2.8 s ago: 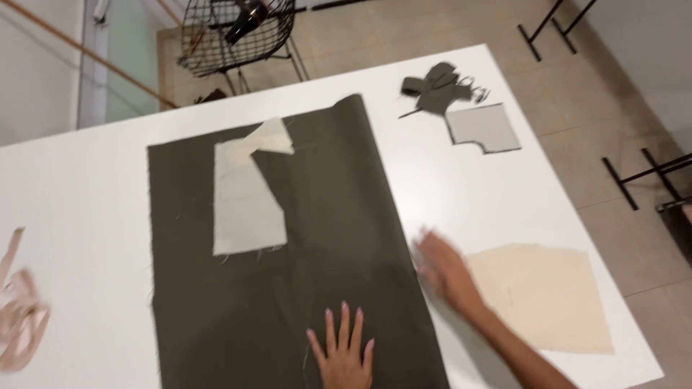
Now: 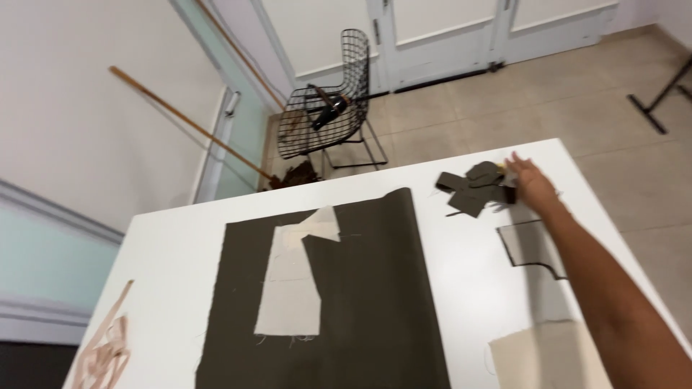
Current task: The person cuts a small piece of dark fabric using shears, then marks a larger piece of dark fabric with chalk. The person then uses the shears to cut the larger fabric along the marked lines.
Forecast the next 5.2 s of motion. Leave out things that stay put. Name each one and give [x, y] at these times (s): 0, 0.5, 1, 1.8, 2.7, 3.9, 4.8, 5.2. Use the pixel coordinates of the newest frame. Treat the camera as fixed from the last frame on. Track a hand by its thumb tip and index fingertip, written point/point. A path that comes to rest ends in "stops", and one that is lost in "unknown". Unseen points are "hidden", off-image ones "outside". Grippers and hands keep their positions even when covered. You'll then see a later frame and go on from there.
yellow tailor's chalk: [502, 164] hidden hidden outside hidden outside [341, 385] [353, 384]

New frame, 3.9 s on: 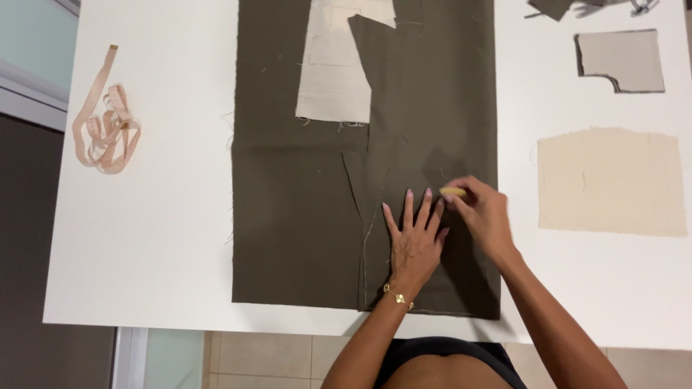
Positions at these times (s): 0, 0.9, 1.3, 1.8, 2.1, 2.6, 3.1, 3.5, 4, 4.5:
yellow tailor's chalk: [452, 192] [397, 164] [413, 162] [399, 166] [396, 166] [428, 166] [459, 167] [470, 167] [504, 164] [489, 168]
left hand: [447, 228]/[442, 199] [443, 224]/[437, 199] [438, 221]/[432, 196] [425, 217]/[415, 184] [422, 215]/[413, 184] [431, 207]/[419, 179] [433, 205]/[421, 177] [434, 208]/[421, 177] [455, 210]/[450, 181] [479, 205]/[480, 177]
right hand: [443, 199]/[444, 189] [399, 167]/[394, 165] [413, 166]/[410, 161] [403, 169]/[399, 167] [401, 170]/[398, 167] [431, 171]/[428, 169] [458, 172]/[453, 169] [475, 168]/[468, 169] [498, 160]/[501, 164] [483, 170]/[491, 168]

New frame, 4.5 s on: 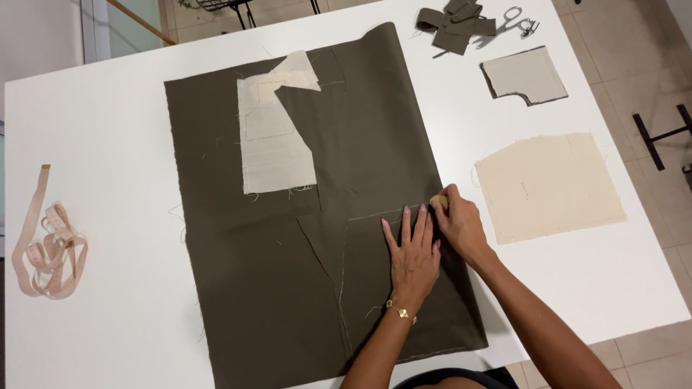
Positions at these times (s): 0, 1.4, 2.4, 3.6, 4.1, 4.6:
yellow tailor's chalk: [438, 202] [463, 283] [497, 357] [348, 276] [348, 256] [351, 232]
left hand: [437, 242]/[430, 215] [434, 242]/[428, 219] [437, 244]/[428, 217] [371, 327]/[357, 303] stops
right hand: [432, 205]/[440, 201] [459, 284]/[467, 282] [490, 358]/[496, 351] [345, 284]/[349, 271] [345, 265]/[349, 253] [347, 238]/[352, 227]

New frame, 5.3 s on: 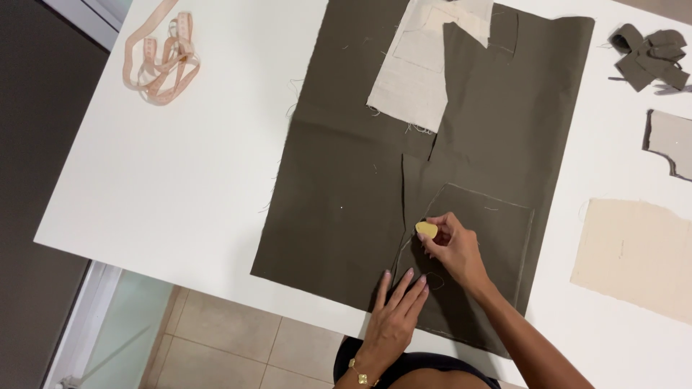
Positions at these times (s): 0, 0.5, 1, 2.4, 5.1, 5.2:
yellow tailor's chalk: [426, 229] [410, 252] [405, 269] [403, 287] [541, 300] [541, 300]
left hand: [408, 304]/[427, 287] [412, 304]/[425, 289] [409, 326]/[424, 316] [374, 272]/[398, 243] unknown
right hand: [420, 235]/[427, 228] [405, 259]/[413, 252] [402, 277]/[407, 266] [401, 300]/[405, 284] [681, 114]/[689, 105] [689, 131]/outside

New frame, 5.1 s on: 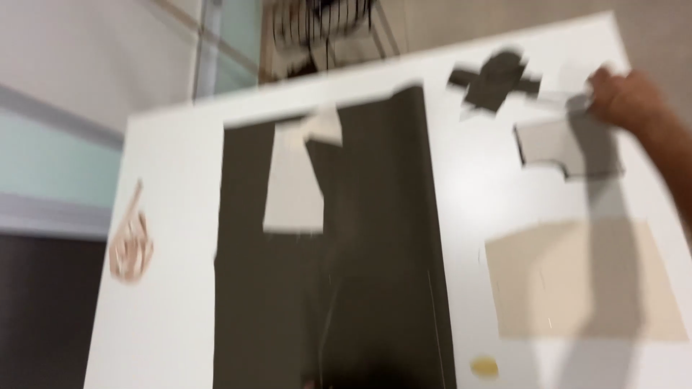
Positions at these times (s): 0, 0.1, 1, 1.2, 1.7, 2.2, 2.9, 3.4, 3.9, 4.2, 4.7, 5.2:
metal fabric shears: [578, 100] [591, 109] outside outside outside outside outside outside outside outside outside outside
right hand: [585, 99]/[594, 84] [597, 116]/[607, 100] outside outside outside outside outside outside outside outside outside outside

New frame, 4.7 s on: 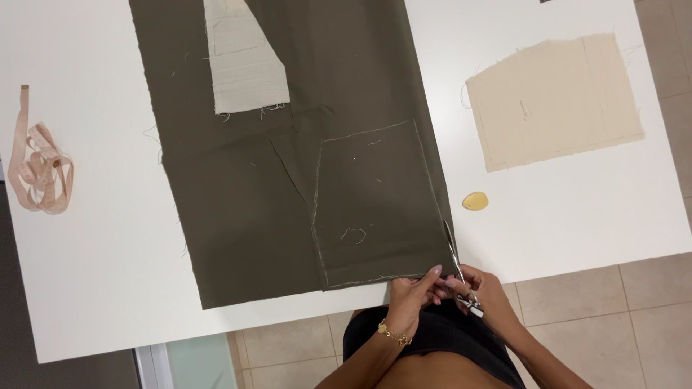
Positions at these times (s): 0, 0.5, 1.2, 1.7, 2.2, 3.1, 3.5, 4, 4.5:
metal fabric shears: [462, 277] [461, 270] [458, 263] [456, 253] [453, 244] [447, 227] [444, 215] [442, 207] [436, 194]
right hand: [445, 279]/[451, 290] [443, 275]/[465, 288] [438, 268]/[470, 276] [437, 260]/[462, 270] [437, 251]/[462, 261] [428, 231]/[440, 240] [425, 220]/[440, 230] [424, 212]/[451, 221] [420, 200]/[450, 208]

